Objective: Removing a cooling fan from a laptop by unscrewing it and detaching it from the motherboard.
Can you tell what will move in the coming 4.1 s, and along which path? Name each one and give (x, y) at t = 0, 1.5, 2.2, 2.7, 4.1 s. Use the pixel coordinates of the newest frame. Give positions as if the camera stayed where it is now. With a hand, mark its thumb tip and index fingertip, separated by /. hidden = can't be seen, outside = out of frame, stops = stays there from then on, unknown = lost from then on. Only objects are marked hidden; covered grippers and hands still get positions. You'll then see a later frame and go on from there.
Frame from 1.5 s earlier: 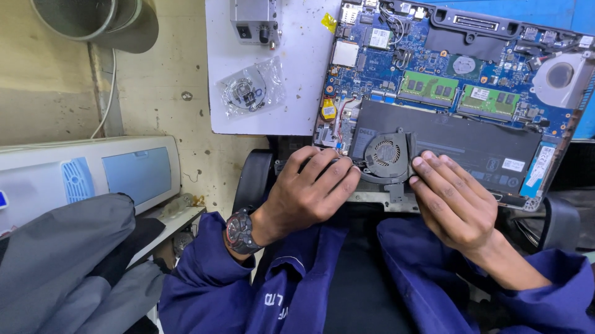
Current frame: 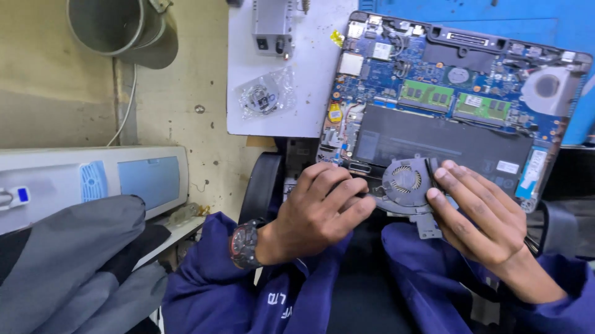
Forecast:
laptop cooling fan with copper heatsink and heat pipe: (403, 180) (406, 200) (395, 178) (380, 169) (382, 174)
orange and black screwdriver: hidden outside outside (550, 169) (468, 189)
left hand: (365, 193)/(369, 200) (410, 229)/(421, 159) (391, 204)/(402, 140) (377, 194)/(392, 126) (377, 195)/(396, 127)
right hand: (432, 204)/(429, 189) (470, 188)/(448, 172) outside (566, 195)/(569, 168) (474, 217)/(470, 191)

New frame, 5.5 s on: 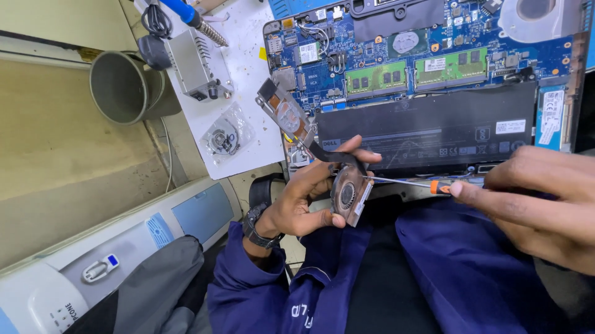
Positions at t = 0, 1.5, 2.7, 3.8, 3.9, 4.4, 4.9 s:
laptop cooling fan with copper heatsink and heat pipe: (347, 192) (339, 195) (337, 190) (359, 203) (359, 203) (360, 203) (320, 187)
orange and black screwdriver: (441, 187) (439, 191) (469, 173) (384, 228) (384, 227) (384, 228) (411, 175)
left hand: (343, 223)/(352, 142) (336, 224)/(340, 139) (336, 219)/(336, 132) (359, 233)/(362, 146) (360, 231)/(361, 146) (360, 231)/(363, 146) (320, 215)/(313, 127)
right hand: (482, 204)/(451, 185) (475, 203)/(474, 173) (494, 177)/(461, 136) (382, 181)/(384, 177) (382, 182)/(384, 176) (381, 183)/(383, 178) (424, 137)/(415, 129)

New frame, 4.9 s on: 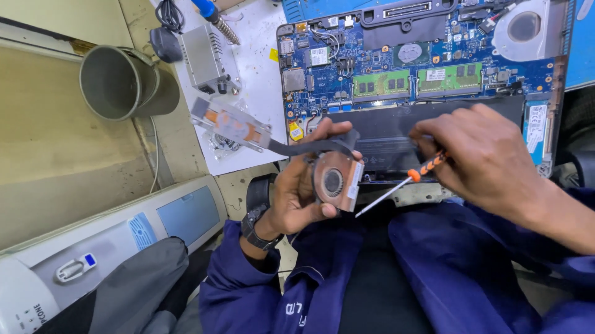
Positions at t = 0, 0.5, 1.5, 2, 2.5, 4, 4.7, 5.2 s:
laptop cooling fan with copper heatsink and heat pipe: (332, 181) (324, 173) (331, 186) (335, 189) (343, 193) (340, 184) (338, 179) (338, 178)
orange and black screwdriver: (416, 173) (416, 166) (427, 219) (426, 217) (429, 222) (435, 212) (434, 204) (436, 202)
left hand: (332, 207)/(326, 124) (322, 197)/(316, 118) (330, 216)/(321, 125) (340, 221)/(327, 131) (345, 219)/(343, 148) (344, 216)/(337, 136) (345, 210)/(334, 131) (345, 208)/(333, 130)
right hand: (425, 140)/(417, 133) (435, 137)/(416, 128) (464, 235)/(438, 207) (459, 232)/(437, 206) (456, 239)/(434, 206) (467, 234)/(464, 192) (471, 225)/(452, 186) (470, 213)/(448, 189)

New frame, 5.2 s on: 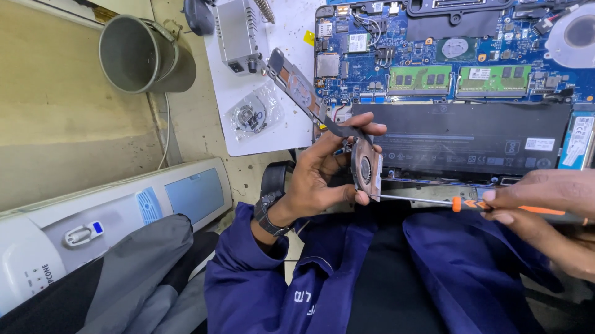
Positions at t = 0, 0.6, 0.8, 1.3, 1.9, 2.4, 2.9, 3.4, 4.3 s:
laptop cooling fan with copper heatsink and heat pipe: (365, 168) (365, 167) (364, 166) (348, 158) stops
orange and black screwdriver: (462, 204) (466, 205) (473, 201) (559, 155) (528, 131) (511, 139) (513, 149) (512, 145) (510, 137)
left hand: (370, 200)/(365, 118) (370, 199)/(365, 118) (369, 198)/(364, 115) (354, 187)/(345, 106) (348, 192)/(341, 109) (347, 190)/(341, 108) (349, 193)/(342, 110) stops
right hand: (499, 219)/(477, 192) (501, 225)/(496, 204) (510, 219)/(509, 202) (591, 164)/outside (565, 200)/(534, 140) (570, 195)/(522, 141) (555, 182)/(512, 130) (562, 186)/(517, 133) (500, 139)/(504, 131)

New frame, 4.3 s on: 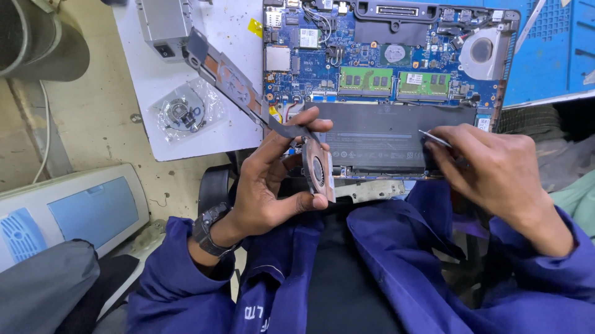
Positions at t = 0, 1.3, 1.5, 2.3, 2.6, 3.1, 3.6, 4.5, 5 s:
laptop cooling fan with copper heatsink and heat pipe: (318, 169) (315, 171) (316, 172) (319, 185) (340, 200) (326, 203) (332, 222) (345, 190) (345, 190)
orange and black screwdriver: (441, 141) (406, 145) (411, 143) (442, 202) (428, 214) (385, 190) (379, 197) (404, 194) (431, 213)
left hand: (328, 202)/(311, 115) (328, 202)/(312, 122) (328, 203)/(314, 124) (318, 220)/(320, 128) (337, 234)/(344, 140) (312, 232)/(345, 140) (315, 245)/(354, 175) (352, 224)/(347, 145) (361, 223)/(339, 137)
right hand: (433, 143)/(436, 136) (411, 143)/(400, 133) (413, 140)/(400, 132) (406, 189)/(398, 176) (400, 207)/(390, 194) (397, 203)/(393, 188) (394, 202)/(387, 189) (407, 203)/(399, 191) (396, 210)/(392, 202)

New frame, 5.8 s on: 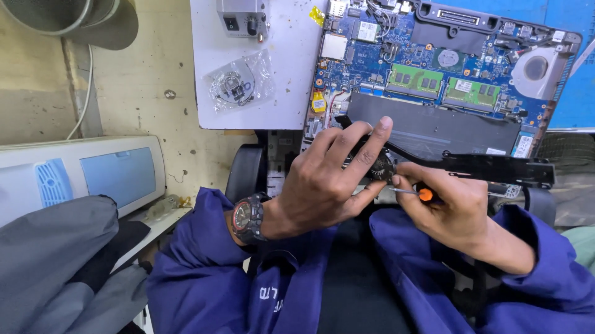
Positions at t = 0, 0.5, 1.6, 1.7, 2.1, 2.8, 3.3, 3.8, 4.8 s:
laptop cooling fan with copper heatsink and heat pipe: (376, 164) (376, 162) (376, 164) (375, 164) (375, 165) (379, 168) (378, 168) (386, 170) (392, 175)
orange and black screwdriver: (425, 194) (422, 190) (420, 184) (420, 183) (420, 180) (418, 189) (428, 189) (430, 222) (444, 212)
left hand: (387, 175)/(386, 123) (384, 173)/(387, 121) (383, 178)/(386, 125) (382, 177)/(384, 124) (383, 175)/(380, 122) (381, 172)/(386, 130) (388, 181)/(383, 122) (388, 194)/(397, 146) (396, 214)/(399, 131)
right hand: (398, 180)/(399, 170) (400, 178)/(400, 169) (402, 181)/(402, 167) (401, 180)/(402, 166) (397, 180)/(398, 168) (401, 180)/(402, 176) (404, 184)/(402, 177) (395, 207)/(401, 192) (403, 207)/(407, 197)

